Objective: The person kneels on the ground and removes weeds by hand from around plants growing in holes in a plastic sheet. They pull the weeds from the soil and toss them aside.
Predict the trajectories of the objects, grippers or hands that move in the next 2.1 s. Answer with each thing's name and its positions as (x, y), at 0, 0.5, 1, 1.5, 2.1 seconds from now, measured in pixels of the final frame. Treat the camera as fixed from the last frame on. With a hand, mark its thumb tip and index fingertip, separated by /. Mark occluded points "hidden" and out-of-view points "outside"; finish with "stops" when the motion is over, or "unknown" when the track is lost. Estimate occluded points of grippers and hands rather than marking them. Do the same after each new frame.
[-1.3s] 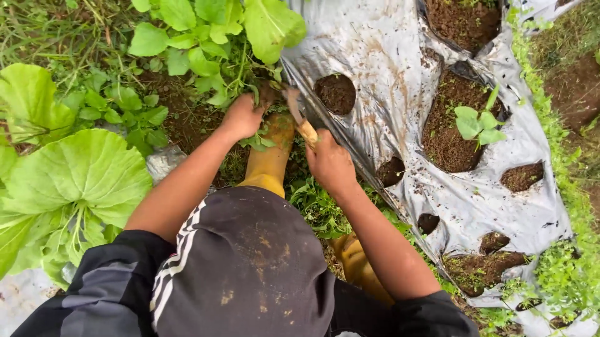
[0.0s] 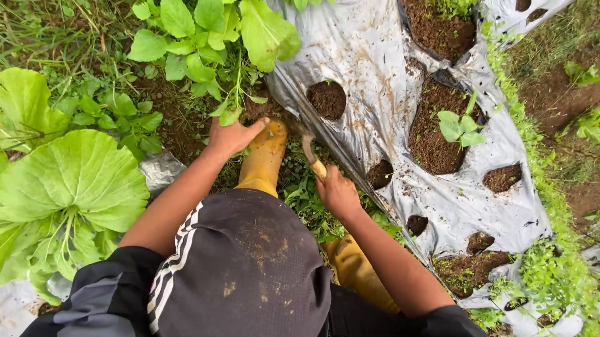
small sickle with wooden handle: (315, 163) (308, 160) (265, 98) (272, 98) (281, 128)
leafy green weed sprig: (231, 109) (218, 108) (228, 104) (216, 90) (207, 90)
left hand: (262, 124)/(240, 114) (224, 118)/(221, 118) (226, 118)/(200, 99) (238, 81)/(229, 91) (215, 99)/(223, 112)
right hand: (319, 182)/(327, 173) (311, 177)/(320, 169) (268, 124)/(276, 113) (274, 118)/(282, 109) (277, 145)/(285, 140)

